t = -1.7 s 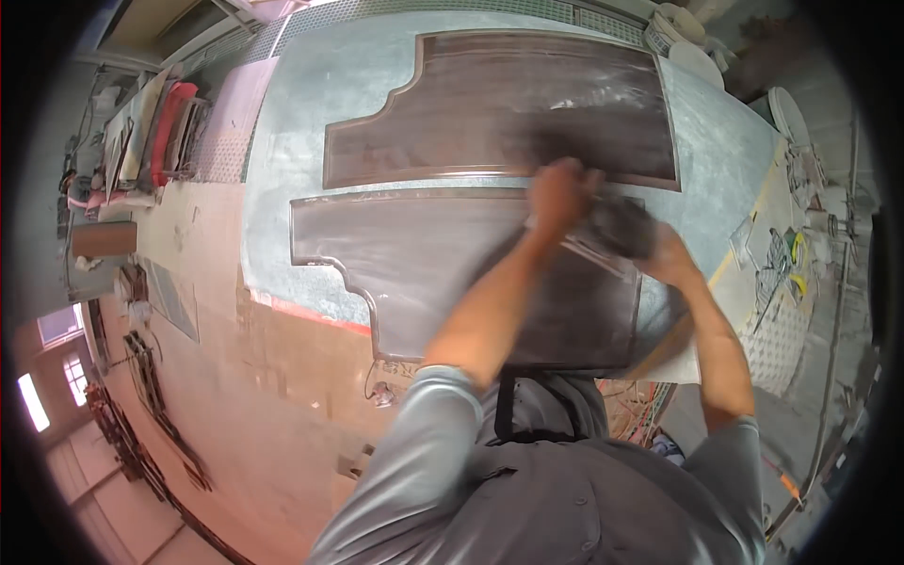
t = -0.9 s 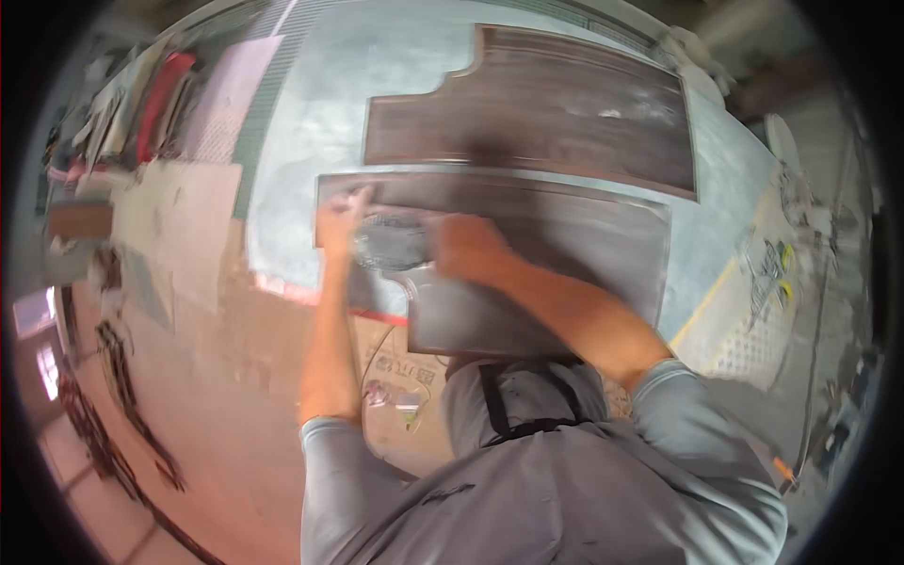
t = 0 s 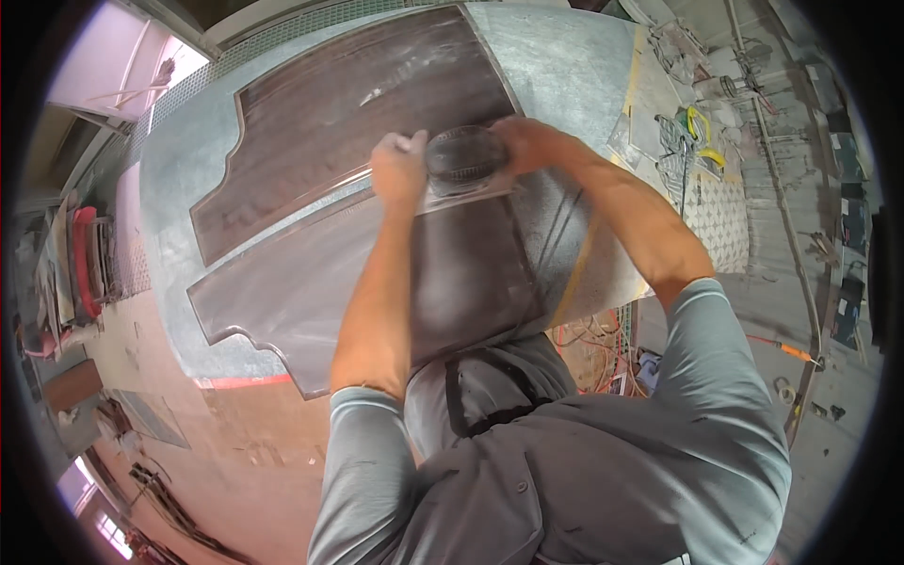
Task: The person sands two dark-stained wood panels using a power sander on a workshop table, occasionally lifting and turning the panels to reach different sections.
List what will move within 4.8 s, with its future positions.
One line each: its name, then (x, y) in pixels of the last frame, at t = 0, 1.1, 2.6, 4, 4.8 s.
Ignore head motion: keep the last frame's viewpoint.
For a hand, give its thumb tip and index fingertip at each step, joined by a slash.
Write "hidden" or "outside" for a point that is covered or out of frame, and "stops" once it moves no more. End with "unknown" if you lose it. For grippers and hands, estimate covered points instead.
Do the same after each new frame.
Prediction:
power sander: (466, 161) (281, 365) (371, 376) (636, 258) (634, 216)
dark-stained notched wood panel: (388, 282) (388, 282) (388, 282) (376, 269) (324, 231)
left hand: (422, 137)/(408, 155) (245, 325)/(249, 348) (326, 343)/(328, 361) (386, 361)/(400, 361) (234, 268)/(272, 292)
right hand: (498, 181)/(488, 160) (318, 367)/(299, 330) (410, 384)/(382, 343) (642, 282)/(645, 276) (629, 217)/(670, 194)

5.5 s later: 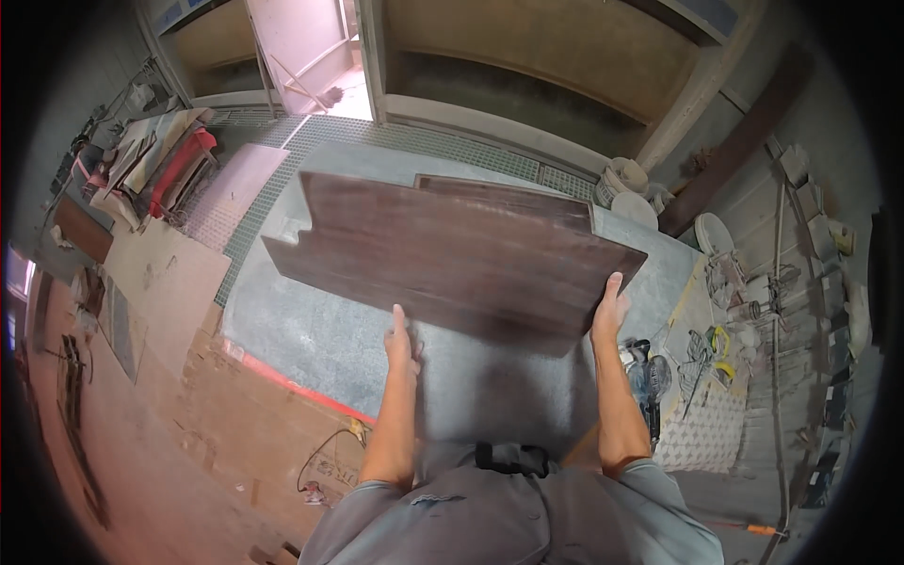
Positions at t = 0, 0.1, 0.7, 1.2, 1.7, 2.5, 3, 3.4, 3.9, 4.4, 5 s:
power sander: (647, 381) (647, 381) (647, 381) (647, 380) (646, 381) (581, 396) (388, 307) (530, 322) (498, 307) (350, 278) (532, 310)
dark-stained notched wood panel: (459, 261) (460, 274) (429, 380) (427, 370) (428, 375) (433, 386) (429, 379) stops
left hand: (397, 306)/(410, 318) (390, 314)/(409, 319) (390, 424)/(404, 426) (389, 416)/(393, 424) (411, 418)/(380, 418) (383, 262)/(349, 260) (376, 272)/(372, 289) (504, 294)/(489, 301) (485, 283)/(472, 289) (349, 252)/(338, 265) (509, 283)/(489, 289)
right hand: (614, 278)/(599, 284) (609, 296)/(599, 303) (558, 381)/(570, 380) (643, 405)/(669, 396) (634, 402)/(635, 402) (589, 441)/(593, 431) (420, 330)/(417, 316) (541, 344)/(535, 319) (511, 339)/(506, 318) (381, 299)/(381, 293) (544, 331)/(542, 319)

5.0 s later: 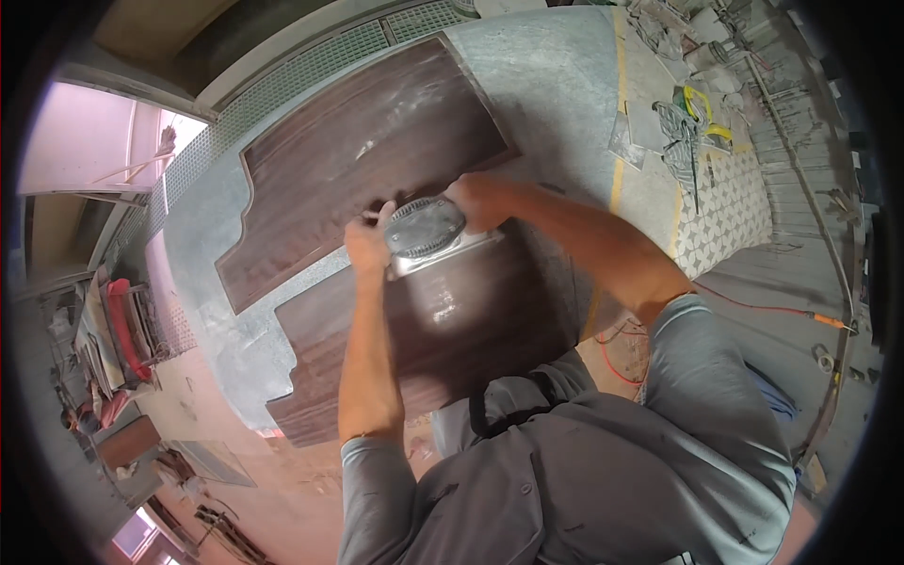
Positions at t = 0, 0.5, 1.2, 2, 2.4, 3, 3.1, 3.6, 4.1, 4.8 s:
power sander: (428, 230) (486, 227) (291, 389) (493, 249) (535, 321) (540, 324) (553, 346) (387, 323) (326, 390) (504, 321)
left hand: (391, 205)/(381, 223) (443, 204)/(433, 221) (263, 358)/(270, 377) (457, 225)/(444, 243) (495, 293)/(488, 310) (498, 300)/(490, 316) (513, 318)/(505, 335) (344, 302)/(345, 315) (289, 361)/(296, 379) (457, 291)/(450, 305)
right hand: (465, 232)/(455, 216) (508, 246)/(491, 215) (319, 384)/(310, 369) (539, 252)/(526, 234) (574, 316)/(548, 287) (573, 320)/(543, 288) (583, 343)/(551, 306) (414, 338)/(386, 306) (359, 384)/(349, 370) (537, 332)/(504, 292)

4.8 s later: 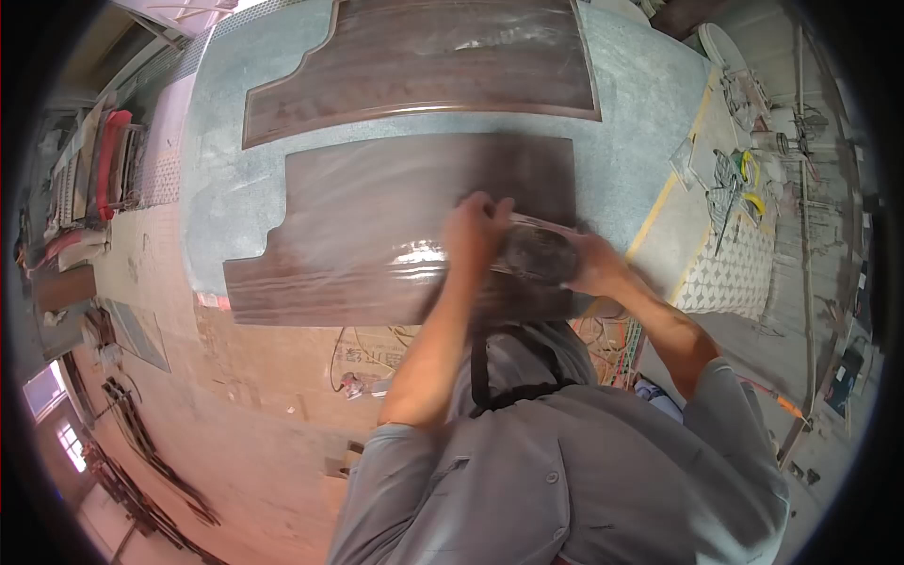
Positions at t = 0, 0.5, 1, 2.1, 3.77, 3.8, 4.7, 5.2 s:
power sander: (538, 253) (274, 296) (519, 276) (334, 293) (578, 321) (586, 321) (338, 315) (574, 316)
left hand: (505, 203)/(488, 216) (254, 250)/(252, 275) (499, 217)/(479, 229) (303, 246)/(303, 267) (546, 283)/(532, 293) (554, 284)/(540, 293) (301, 285)/(300, 307) (541, 284)/(529, 291)
right hand: (564, 278)/(549, 226) (317, 299)/(306, 261) (538, 303)/(538, 250) (375, 302)/(359, 264) (587, 336)/(577, 293) (592, 334)/(582, 291) (371, 327)/(352, 304) (593, 325)/(583, 307)

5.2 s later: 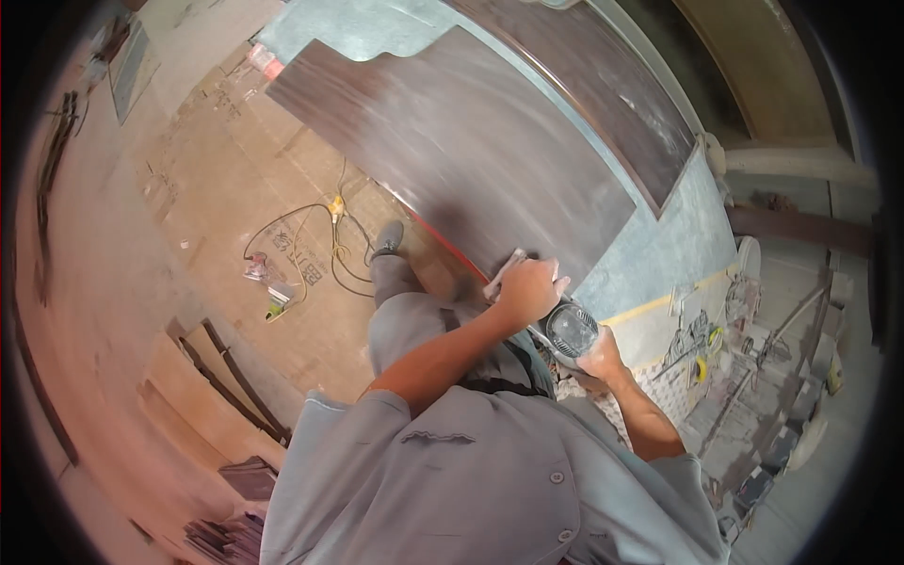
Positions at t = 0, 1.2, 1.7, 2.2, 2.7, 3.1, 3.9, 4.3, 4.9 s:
power sander: (564, 325) (362, 128) (422, 174) (293, 99) (378, 120) (381, 89) (480, 118) (515, 155) (309, 46)
left hand: (561, 279)/(546, 278) (341, 77)/(329, 97) (393, 118)/(378, 134) (277, 60)/(276, 77) (362, 65)/(350, 83) (364, 39)/(355, 56) (481, 62)/(464, 70) (524, 101)/(510, 106) (307, 11)/(295, 30)
right hand: (569, 344)/(570, 325) (389, 147)/(382, 106) (463, 198)/(445, 149) (323, 109)/(326, 74) (406, 144)/(401, 117) (405, 117)/(406, 103) (483, 153)/(487, 138) (509, 184)/(513, 168) (322, 53)/(326, 35)

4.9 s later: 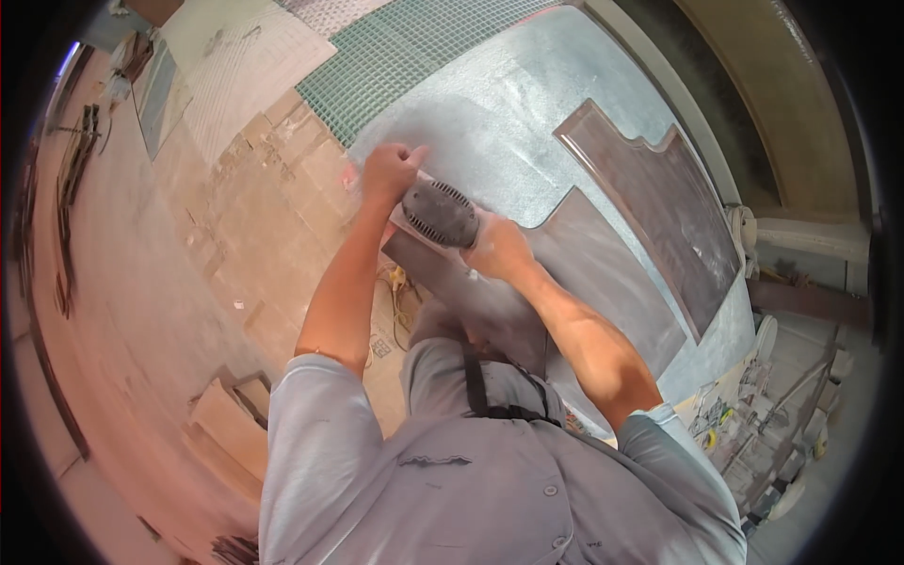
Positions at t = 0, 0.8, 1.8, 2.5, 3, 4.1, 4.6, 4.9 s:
power sander: (439, 215) (400, 251) (532, 362) (493, 262) (566, 265) (577, 278) (581, 198) (585, 290)
left hand: (424, 152)/(408, 171) (364, 297)/(410, 274) (516, 311)/(505, 316) (480, 201)/(464, 207) (573, 208)/(556, 207) (585, 219)/(569, 220) (588, 153)/(568, 153) (595, 237)/(575, 235)
right hand: (467, 246)/(463, 211) (435, 275)/(431, 236) (555, 381)/(548, 333) (512, 303)/(519, 261) (571, 300)/(575, 281) (579, 313)/(587, 286) (591, 243)/(598, 238) (596, 323)/(604, 296)

